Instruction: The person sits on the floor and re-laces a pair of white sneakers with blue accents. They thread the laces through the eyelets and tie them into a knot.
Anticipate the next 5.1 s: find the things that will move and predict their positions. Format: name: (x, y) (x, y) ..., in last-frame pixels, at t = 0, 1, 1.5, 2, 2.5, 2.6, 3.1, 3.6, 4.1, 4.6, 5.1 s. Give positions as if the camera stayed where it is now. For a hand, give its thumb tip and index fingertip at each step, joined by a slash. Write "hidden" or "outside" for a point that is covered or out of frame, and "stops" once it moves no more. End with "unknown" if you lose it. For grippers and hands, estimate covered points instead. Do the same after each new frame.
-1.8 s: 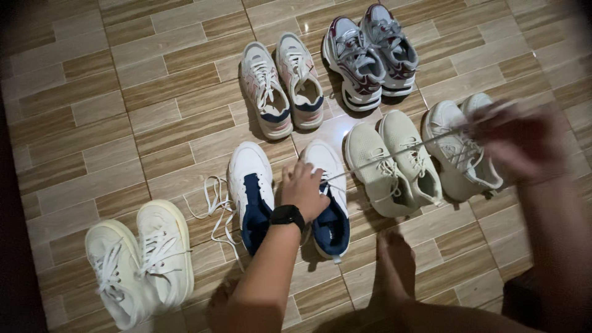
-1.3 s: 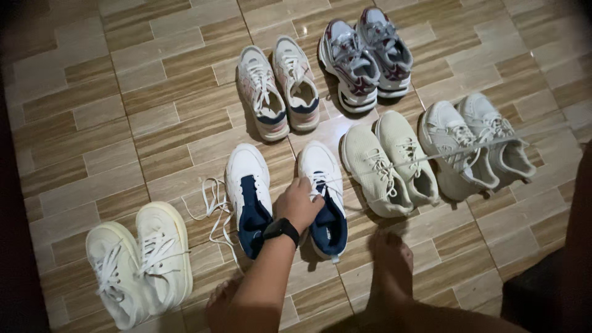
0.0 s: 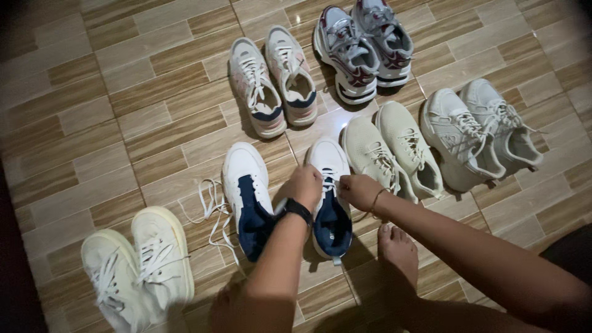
white shoelace: (329, 180) (342, 179) (338, 182) (330, 177) (331, 177) (331, 177) (330, 179) (309, 166) (277, 191) (323, 175) (326, 182)
left hand: (319, 175)/(318, 178) (339, 192)/(324, 189) (324, 194)/(319, 192) (304, 178)/(303, 171) (336, 197)/(333, 190) (336, 195)/(333, 190) (331, 191)/(331, 189) (261, 142)/(258, 137) (203, 153)/(203, 152) (327, 186)/(320, 182) (328, 193)/(323, 187)
right hand: (339, 193)/(343, 190) (357, 174)/(357, 186) (350, 183)/(350, 190) (367, 170)/(368, 168) (344, 185)/(343, 179) (344, 182)/(343, 178) (339, 189)/(343, 180) (343, 211)/(354, 202) (344, 210)/(356, 201) (345, 210)/(357, 202) (340, 184)/(340, 180)

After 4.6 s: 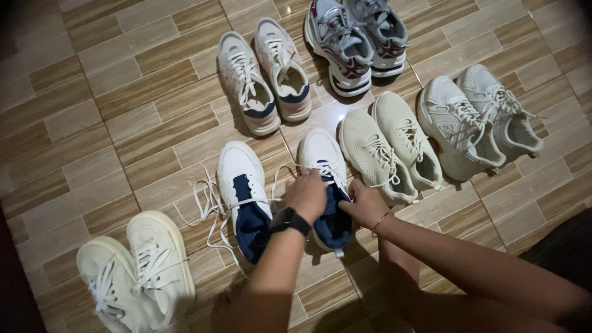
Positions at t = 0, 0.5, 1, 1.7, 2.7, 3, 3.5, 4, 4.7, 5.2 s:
white sneaker with navy lining: (327, 189) (321, 190) (321, 191) (317, 191) (314, 192) (312, 196) (312, 196) (305, 188) (314, 159) (301, 219)
white shoelace: (316, 172) (319, 179) (316, 174) (308, 185) (294, 191) (293, 185) (306, 152) (323, 144) (302, 154) (285, 205)
left hand: (321, 183)/(314, 179) (321, 190)/(317, 185) (315, 193)/(314, 186) (302, 195)/(295, 199) (256, 202)/(259, 199) (279, 184)/(276, 183) (271, 185)/(268, 176) (314, 197)/(316, 195) (299, 173)/(297, 166) (280, 198)/(284, 180)
right hand: (341, 205)/(353, 197) (334, 180)/(333, 176) (327, 182)/(334, 177) (332, 205)/(335, 184) (330, 200)/(334, 185) (304, 184)/(302, 169) (317, 128)/(311, 139) (323, 99)/(304, 98) (296, 87)/(272, 80) (260, 215)/(270, 215)

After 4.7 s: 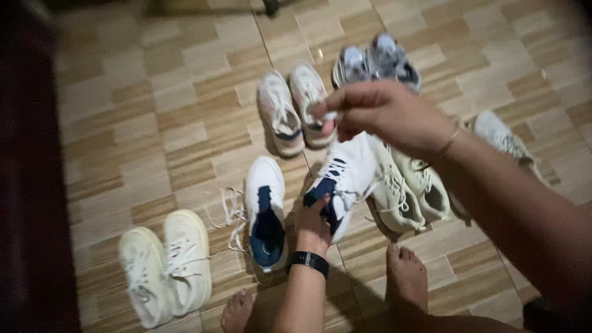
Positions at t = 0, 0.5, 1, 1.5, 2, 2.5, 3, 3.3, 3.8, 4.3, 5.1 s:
white sneaker with navy lining: (340, 183) (330, 208) (325, 227) (321, 228) (332, 235) (342, 236) (352, 230) (366, 256) (392, 235) (346, 193) (332, 208)
white shoelace: (337, 162) (319, 199) (327, 190) (320, 209) (332, 202) (338, 197) (332, 213) (337, 197) (375, 225) (339, 178) (322, 206)
left hand: (325, 196)/(323, 191) (312, 202)/(316, 190) (294, 218)/(307, 200) (304, 218)/(311, 204) (310, 225)/(319, 208) (312, 229)/(321, 210) (327, 226)/(339, 211) (357, 233)/(365, 220) (373, 246)/(391, 241) (328, 202)/(342, 198) (304, 221)/(300, 220)
right hand: (339, 113)/(323, 108) (303, 198)/(307, 204) (348, 197)/(342, 199) (334, 242)/(333, 234) (345, 242)/(358, 234) (346, 236)/(354, 227) (333, 223)/(337, 219) (267, 114)/(262, 103) (224, 256)/(212, 237) (350, 226)/(364, 197) (354, 223)/(355, 207)

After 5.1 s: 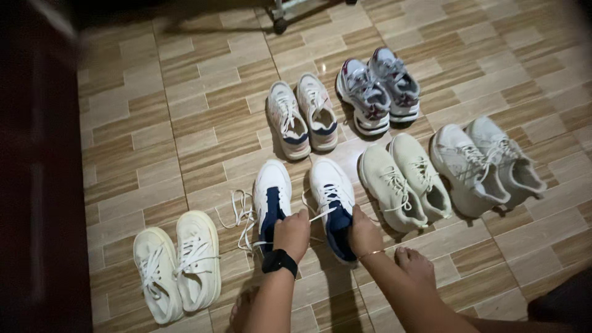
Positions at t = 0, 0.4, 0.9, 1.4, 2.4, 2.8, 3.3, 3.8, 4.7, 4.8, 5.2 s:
white sneaker with navy lining: (334, 207) (327, 210) (326, 212) (330, 215) (337, 219) (338, 222) (338, 222) (337, 223) (335, 222) stops
white shoelace: (325, 205) (322, 198) (322, 199) (325, 203) (314, 201) (298, 208) (323, 206) (319, 208) (325, 208) (326, 208) (332, 208)
left hand: (308, 220)/(305, 220) (326, 212)/(316, 208) (325, 213)/(326, 210) (315, 218)/(315, 209) (294, 195)/(296, 194) (276, 182)/(275, 183) (328, 196)/(328, 203) (325, 208)/(321, 211) (319, 216)/(319, 216) (319, 216)/(320, 216) (335, 224)/(329, 201)
right hand: (356, 222)/(356, 207) (350, 224)/(348, 210) (350, 228)/(348, 213) (351, 232)/(351, 220) (343, 229)/(349, 212) (310, 221)/(301, 224) (325, 212)/(326, 217) (329, 214)/(331, 214) (332, 222)/(331, 214) (332, 223)/(331, 214) (337, 219)/(337, 216)

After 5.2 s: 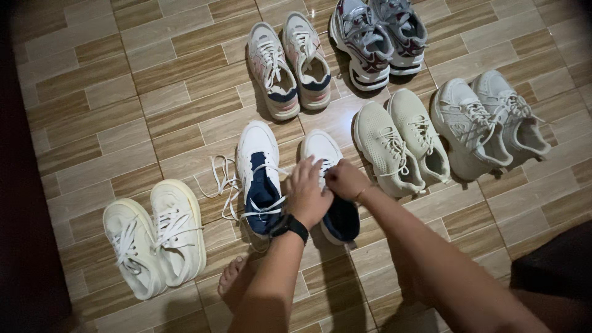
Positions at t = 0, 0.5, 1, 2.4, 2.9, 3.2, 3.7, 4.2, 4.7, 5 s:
white sneaker with navy lining: (329, 185) (332, 193) (339, 188) (337, 189) (330, 188) (328, 188) (329, 190) (332, 190) (332, 190) (338, 194)
white shoelace: (324, 172) (371, 161) (370, 168) (356, 186) (331, 179) (328, 178) (326, 176) (340, 181) (328, 176) (341, 165)
left hand: (327, 191)/(321, 166) (328, 199)/(319, 174) (313, 172)/(313, 167) (329, 188)/(321, 177) (322, 182)/(318, 180) (322, 183)/(318, 181) (327, 186)/(323, 185) (323, 189)/(312, 182) (324, 188)/(309, 172) (352, 174)/(339, 144)
right hand: (328, 183)/(329, 180) (455, 125)/(436, 127) (460, 98)/(475, 91) (392, 186)/(384, 187) (347, 184)/(350, 178) (335, 184)/(337, 179) (328, 181)/(332, 179) (373, 182)/(375, 181) (338, 182)/(341, 179) (346, 153)/(340, 147)

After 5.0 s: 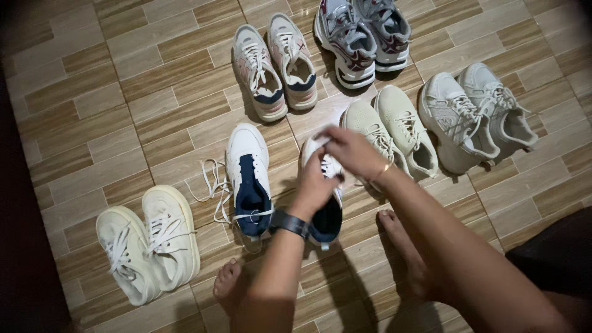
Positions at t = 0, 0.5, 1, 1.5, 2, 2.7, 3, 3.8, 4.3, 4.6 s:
white shoelace: (325, 161) (309, 157) (322, 169) (315, 173) (315, 173) (315, 173) (315, 173) (315, 173) (315, 173) (319, 177)
left hand: (336, 170)/(322, 141) (280, 94)/(278, 95) (329, 177)/(329, 175) (323, 186)/(322, 186) (320, 193)/(321, 190) (325, 192)/(324, 190) (324, 192)/(323, 189) (324, 191)/(324, 191) (324, 196)/(323, 191) (332, 208)/(319, 189)
right hand: (328, 149)/(324, 143) (319, 120)/(328, 110) (339, 202)/(336, 192) (341, 200)/(335, 191) (340, 198)/(335, 190) (339, 196)/(336, 189) (336, 196)/(333, 185) (330, 191)/(334, 185) (332, 188)/(337, 176) (334, 186)/(341, 184)

